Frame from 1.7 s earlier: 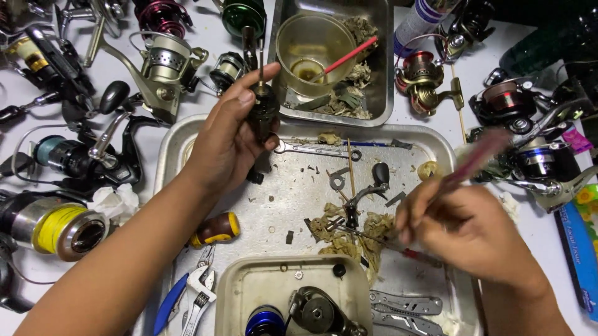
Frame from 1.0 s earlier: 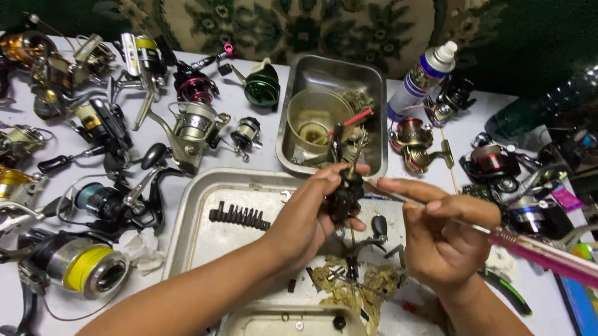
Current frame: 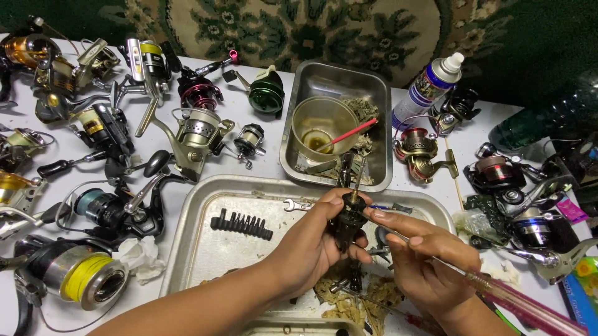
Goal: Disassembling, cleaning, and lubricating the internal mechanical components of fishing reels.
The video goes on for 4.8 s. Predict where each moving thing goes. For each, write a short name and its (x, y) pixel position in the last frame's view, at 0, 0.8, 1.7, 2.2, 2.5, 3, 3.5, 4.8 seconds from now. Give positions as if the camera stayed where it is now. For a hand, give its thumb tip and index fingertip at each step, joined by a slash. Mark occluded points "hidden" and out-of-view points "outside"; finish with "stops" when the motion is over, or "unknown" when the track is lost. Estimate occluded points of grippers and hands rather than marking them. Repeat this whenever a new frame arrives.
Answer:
dark spinning reel body: (347, 224) (351, 226) (350, 220) (348, 218) (348, 219) (350, 220) (351, 219) (307, 177)
magenta-handled screwdriver: (475, 279) (501, 279) (445, 313) (414, 304) (388, 262) (386, 265) (440, 325) (384, 228)
brass pinion gear shaft: (354, 198) (360, 196) (364, 200) (367, 200) (367, 201) (366, 205) (368, 205) (327, 167)
left hand: (339, 201)/(368, 202) (345, 203)/(368, 200) (352, 212)/(363, 199) (366, 226)/(362, 197) (367, 229)/(367, 202) (367, 230)/(362, 199) (371, 230)/(362, 201) (343, 187)/(328, 161)
right hand: (394, 242)/(418, 242) (414, 239)/(449, 246) (386, 256)/(401, 261) (378, 265)/(384, 255) (384, 266)/(384, 229) (386, 272)/(386, 232) (387, 266)/(397, 263) (399, 271)/(389, 259)

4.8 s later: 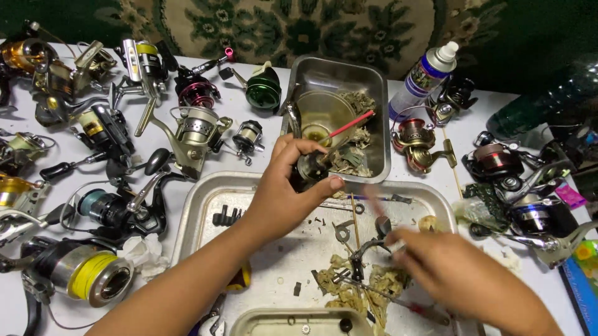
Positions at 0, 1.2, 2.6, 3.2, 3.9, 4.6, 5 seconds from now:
dark spinning reel body: (306, 171) (339, 207) (335, 205) (327, 197) (244, 219) (247, 210) (244, 209)
magenta-handled screwdriver: (383, 219) (346, 269) stops
brass pinion gear shaft: (324, 161) (361, 211) (368, 211) (406, 199) (414, 207) (369, 214) (369, 206)
small dark cylindrical bearing: hidden hidden (361, 209) (408, 199) (418, 206) (371, 214) (372, 206)
left hand: (340, 179)/(326, 154) (362, 230)/(367, 188) (350, 229)/(375, 190) (344, 219)/(348, 163) (265, 237)/(266, 182) (263, 224)/(254, 183) (336, 216)/(335, 181)
right hand: (399, 261)/(389, 250) (365, 214)/(366, 210) (375, 215)/(375, 212) (418, 206)/(418, 197) (431, 201)/(430, 200) (384, 216)/(374, 209) (382, 208)/(377, 199)

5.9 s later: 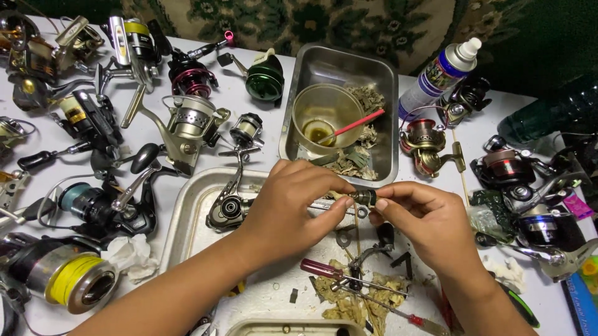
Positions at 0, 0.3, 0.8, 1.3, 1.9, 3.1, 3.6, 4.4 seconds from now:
brass pinion gear shaft: (355, 197) (352, 195) (358, 206) (359, 208) (357, 204) (296, 122) (283, 113) (286, 113)
small dark cylindrical bearing: (368, 198) (361, 196) (365, 206) (366, 209) (368, 207) (333, 223) (262, 243) (305, 233)
left hand: (351, 203)/(351, 194) (346, 203)/(346, 192) (352, 211)/(348, 200) (355, 215)/(350, 202) (350, 208)/(348, 195) (281, 123)/(282, 119) (264, 116)/(271, 114) (267, 116)/(273, 115)
right hand: (377, 205)/(375, 196) (379, 208)/(371, 185) (355, 217)/(362, 195) (360, 216)/(363, 200) (361, 215)/(365, 198) (332, 238)/(330, 214) (258, 255)/(254, 238) (303, 253)/(299, 228)

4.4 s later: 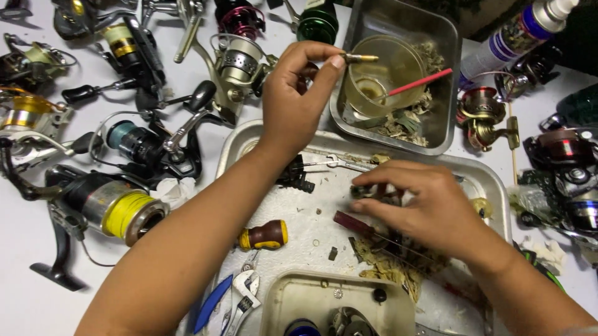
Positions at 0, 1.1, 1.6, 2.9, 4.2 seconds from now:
brass pinion gear shaft: (358, 58) (359, 64) (359, 71) (213, 170) (205, 174)
small dark cylindrical bearing: (359, 191) (484, 197) (463, 232) hidden hidden
left hand: (336, 60)/(342, 59) (339, 64)/(340, 60) (340, 70)/(340, 68) (187, 173)/(202, 164) (176, 174)/(187, 162)
right hand: (356, 210)/(352, 186) (476, 212)/(483, 188) (459, 248)/(454, 224) (301, 237)/(293, 219) (320, 233)/(300, 222)

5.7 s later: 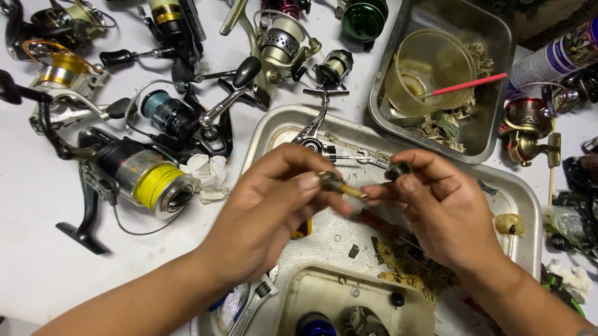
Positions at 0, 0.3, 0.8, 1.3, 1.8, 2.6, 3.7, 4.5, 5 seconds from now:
brass pinion gear shaft: (341, 187) (385, 189) (322, 156) (305, 149) (324, 172) (317, 162) (482, 159) (469, 174) (475, 180)
small dark cylindrical bearing: (399, 171) (399, 182) (374, 183) (315, 196) (312, 197) (321, 196) hidden hidden hidden
left hand: (317, 184)/(328, 177) (356, 183)/(363, 177) (295, 155)/(306, 147) (281, 151)/(286, 145) (301, 168)/(309, 164) (294, 158)/(302, 153) (472, 155)/(471, 151) (452, 174)/(459, 161) (455, 177)/(458, 170)
right hand: (402, 182)/(392, 162) (401, 199)/(392, 173) (371, 197)/(368, 172) (313, 205)/(310, 187) (314, 205)/(309, 182) (318, 206)/(317, 187) (493, 171)/(497, 160) (470, 183)/(477, 167) (476, 184)/(476, 175)

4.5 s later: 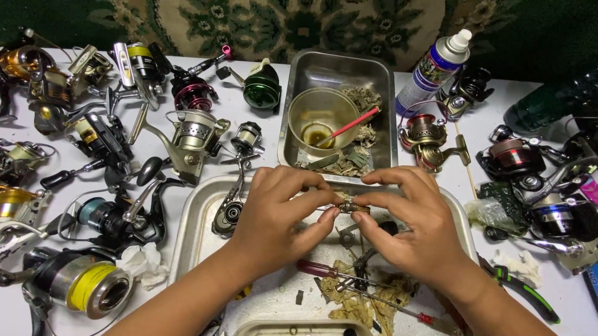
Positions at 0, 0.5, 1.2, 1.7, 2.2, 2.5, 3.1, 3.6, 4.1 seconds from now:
brass pinion gear shaft: (350, 207) (354, 212) (348, 222) (352, 220) (341, 221) (339, 215) (348, 210) stops
left hand: (337, 211)/(336, 200) (337, 214)/(336, 207) (338, 224)/(339, 209) (343, 230)/(343, 210) (342, 234)/(339, 209) (338, 228)/(338, 208) (336, 216)/(335, 203) (337, 219)/(337, 208) (332, 214)/(330, 204)
right hand: (355, 214)/(358, 199) (357, 215)/(356, 206) (348, 226)/(350, 215) (352, 226)/(353, 213) (349, 222)/(337, 210) (348, 222)/(344, 210) (359, 215)/(361, 208) (359, 219)/(356, 214) (356, 218)/(357, 205)

